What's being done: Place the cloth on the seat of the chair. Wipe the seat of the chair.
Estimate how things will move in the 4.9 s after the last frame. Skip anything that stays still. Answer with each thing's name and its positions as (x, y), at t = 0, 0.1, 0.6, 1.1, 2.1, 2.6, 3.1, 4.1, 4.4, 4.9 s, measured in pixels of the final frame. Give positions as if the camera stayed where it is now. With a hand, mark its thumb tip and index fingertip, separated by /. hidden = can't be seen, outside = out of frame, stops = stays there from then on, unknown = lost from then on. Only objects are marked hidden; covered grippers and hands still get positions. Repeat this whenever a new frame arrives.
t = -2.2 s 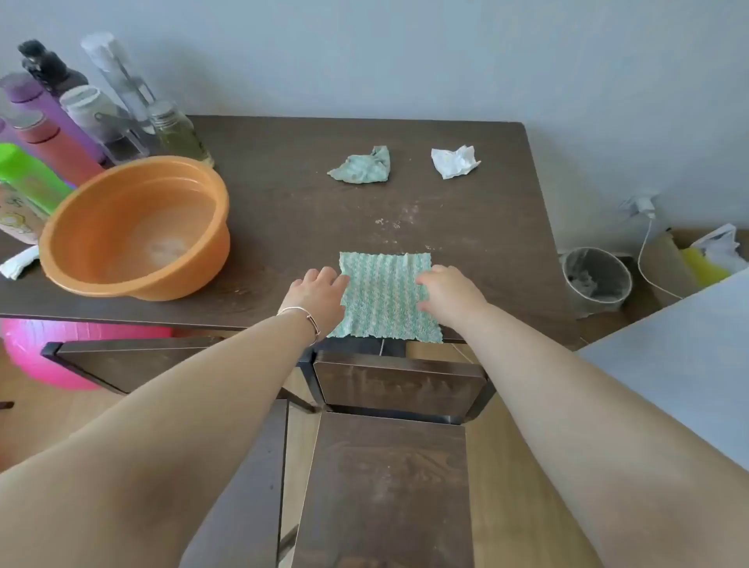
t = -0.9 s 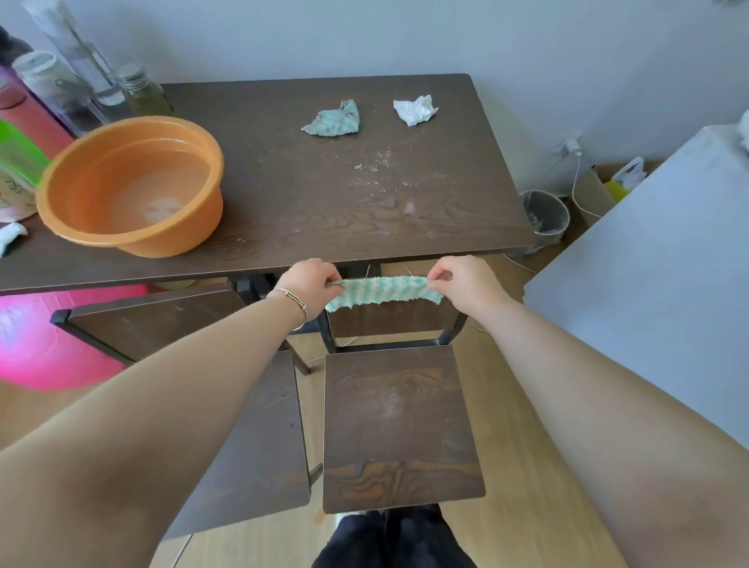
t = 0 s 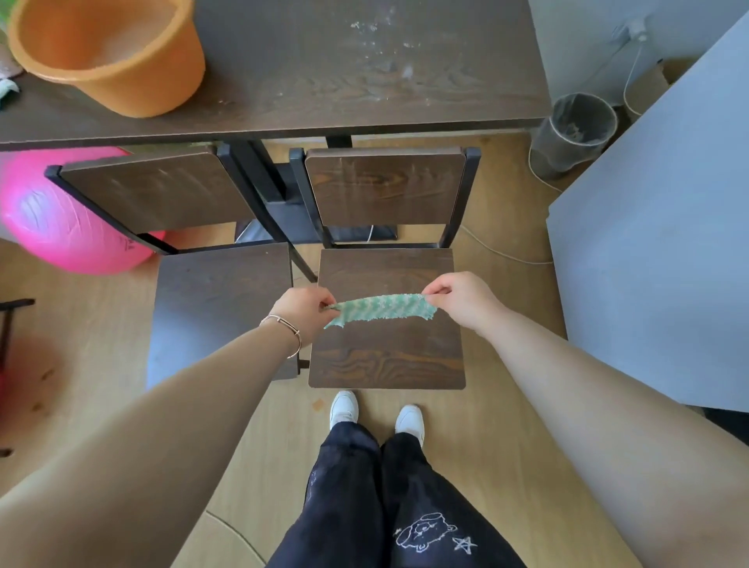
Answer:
green and white striped cloth: (382, 308) (383, 322) (388, 345) (394, 308) (363, 304) (369, 301) (327, 258) (320, 373) (330, 406) (355, 276)
left hand: (335, 308)/(332, 310) (343, 323)/(339, 323) (354, 342)/(351, 342) (360, 297)/(360, 296) (328, 327)/(319, 304) (326, 322)/(317, 301) (307, 304)/(296, 283) (301, 348)/(293, 333) (302, 358)/(293, 343) (318, 310)/(309, 295)
right hand: (428, 293)/(422, 295) (431, 308)/(424, 308) (423, 335)/(418, 336) (429, 294)/(428, 296) (368, 299)/(368, 297) (366, 311)/(365, 298) (325, 257)/(329, 246) (323, 377)/(316, 367) (333, 414)/(327, 409) (355, 278)/(355, 267)

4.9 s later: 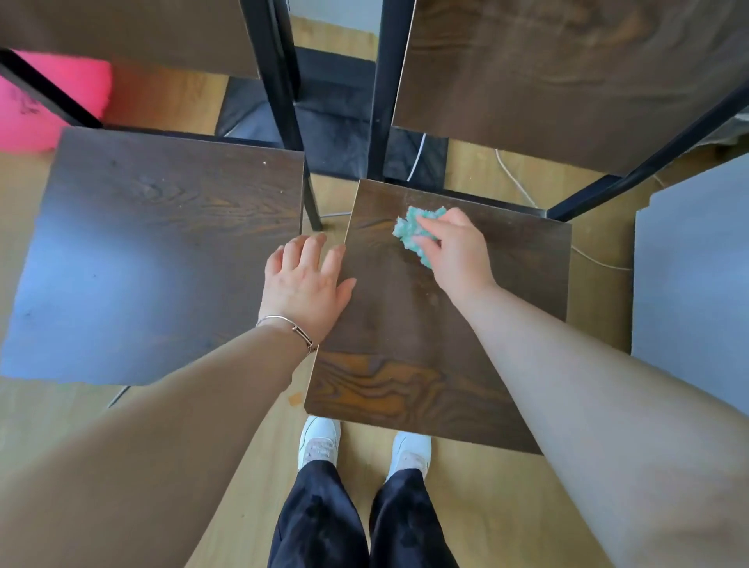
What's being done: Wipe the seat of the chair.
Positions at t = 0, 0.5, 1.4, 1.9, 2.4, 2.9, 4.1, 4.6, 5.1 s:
green and white striped cloth: (419, 232) (404, 200) (364, 429) (427, 298) (443, 205) (422, 299) (500, 242) (481, 219) (445, 335)
left hand: (346, 281)/(333, 249) (352, 260)/(339, 231) (321, 375)/(309, 347) (360, 310)/(347, 281) (394, 247)/(380, 219) (367, 318)/(355, 290) (430, 274)/(417, 242) (428, 269)/(414, 242) (416, 342)/(404, 312)
right hand: (419, 236)/(421, 217) (405, 202)/(408, 194) (367, 448)/(361, 432) (429, 305)/(431, 288) (449, 206)/(453, 193) (426, 308)/(432, 301) (506, 244)/(512, 230) (487, 221)/(490, 210) (456, 349)/(451, 340)

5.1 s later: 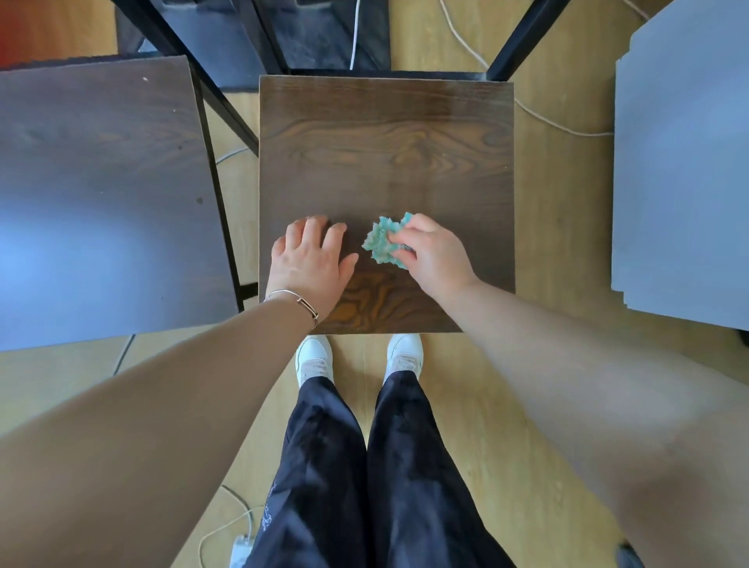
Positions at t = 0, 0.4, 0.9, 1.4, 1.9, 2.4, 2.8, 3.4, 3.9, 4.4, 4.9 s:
green and white striped cloth: (387, 240) (380, 325) (429, 192) (452, 89) (437, 161) (417, 295) (423, 302) (483, 95) (474, 168) (447, 298) (462, 292)
left hand: (350, 251)/(336, 224) (350, 297)/(337, 266) (362, 236)/(347, 205) (399, 144)/(383, 111) (399, 191)/(383, 163) (386, 271)/(372, 243) (389, 270)/(375, 239) (432, 153)/(418, 123) (435, 196)/(423, 166) (426, 279)/(418, 247) (417, 284)/(407, 252)
right hand: (400, 252)/(395, 245) (393, 333)/(385, 322) (436, 197)/(436, 182) (461, 85)/(465, 70) (446, 167)/(443, 158) (432, 304)/(427, 296) (435, 308)/(430, 299) (498, 92)/(501, 80) (485, 175)/(483, 169) (460, 308)/(457, 303) (472, 302)/(468, 294)

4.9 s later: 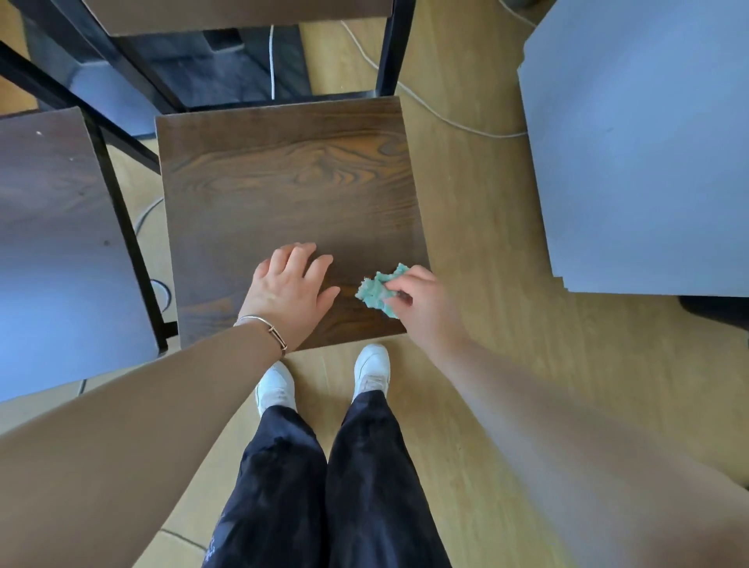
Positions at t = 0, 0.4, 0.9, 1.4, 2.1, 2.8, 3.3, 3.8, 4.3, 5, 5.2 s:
green and white striped cloth: (382, 290) (392, 107) (386, 119) (412, 260) (437, 292) (382, 297) (230, 335) (189, 337) (425, 241) (359, 250) (292, 266)
left hand: (331, 288)/(321, 260) (339, 216)/(324, 188) (343, 191)/(328, 164) (368, 238)/(356, 209) (368, 296)/(358, 266) (262, 292)/(253, 256) (158, 306)/(147, 273) (126, 329)/(113, 298) (267, 280)/(254, 248) (235, 278)/(219, 247) (186, 286)/(169, 257)
right hand: (393, 298)/(388, 291) (400, 104)/(403, 99) (394, 119)/(393, 112) (425, 264)/(417, 259) (446, 294)/(446, 288) (386, 305)/(390, 296) (244, 343)/(241, 336) (196, 342)/(203, 332) (430, 237)/(435, 235) (369, 256)/(369, 250) (304, 271)/(304, 267)

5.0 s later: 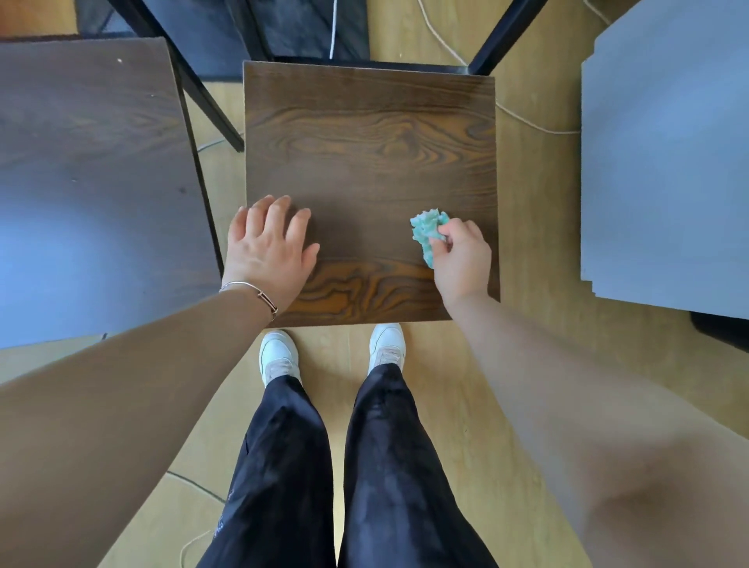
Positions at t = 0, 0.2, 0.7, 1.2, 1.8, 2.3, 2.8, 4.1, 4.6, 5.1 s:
green and white striped cloth: (429, 234) (362, 242) (243, 292) (426, 165) (478, 152) (347, 142) (229, 189) (488, 304) (372, 290) (238, 310)
left hand: (311, 247)/(296, 214) (263, 249)/(246, 217) (203, 271)/(185, 245) (277, 230)/(261, 198) (347, 180)/(333, 145) (269, 191)/(253, 160) (186, 259)/(166, 231) (353, 289)/(348, 252) (279, 276)/(271, 241) (157, 270)/(139, 235)
right hand: (439, 242)/(439, 235) (374, 249)/(374, 245) (256, 297)/(255, 289) (432, 155)/(437, 154) (483, 155)/(487, 155) (355, 143)/(359, 138) (241, 183)/(240, 181) (491, 311)/(493, 304) (382, 300)/(382, 294) (253, 321)/(251, 316)

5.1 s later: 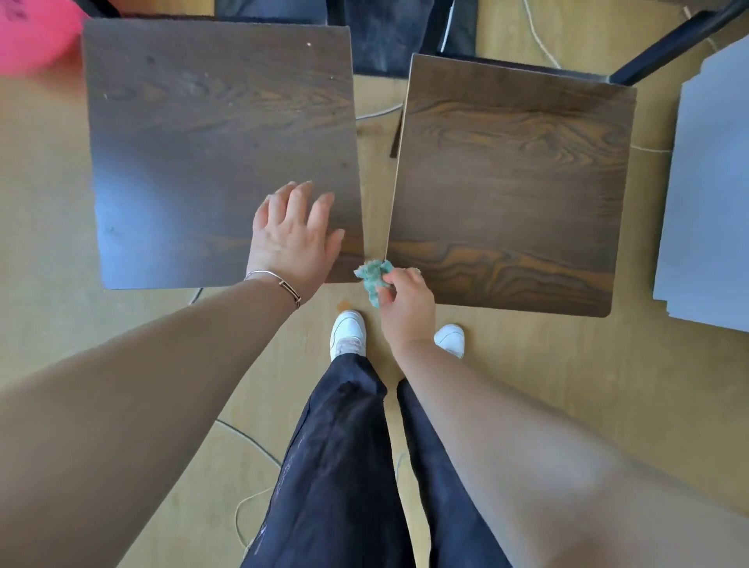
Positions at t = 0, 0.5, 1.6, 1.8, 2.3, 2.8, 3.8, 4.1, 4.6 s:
green and white striped cloth: (374, 279) (463, 216) (533, 187) (547, 200) (547, 218) (548, 177) (526, 179) (512, 170) (485, 169)
left hand: (333, 231)/(319, 199) (383, 213)/(368, 183) (488, 184)/(473, 155) (519, 164)/(498, 141) (529, 186)/(527, 161) (508, 157)/(513, 140) (466, 182)/(453, 149) (452, 181)/(438, 148) (423, 168)/(406, 138)
right hand: (387, 291)/(385, 286) (470, 223)/(470, 215) (561, 197)/(557, 199) (583, 206)/(581, 216) (590, 221)/(589, 219) (600, 176)/(596, 173) (574, 180)/(573, 176) (517, 188)/(510, 176) (488, 178)/(487, 158)

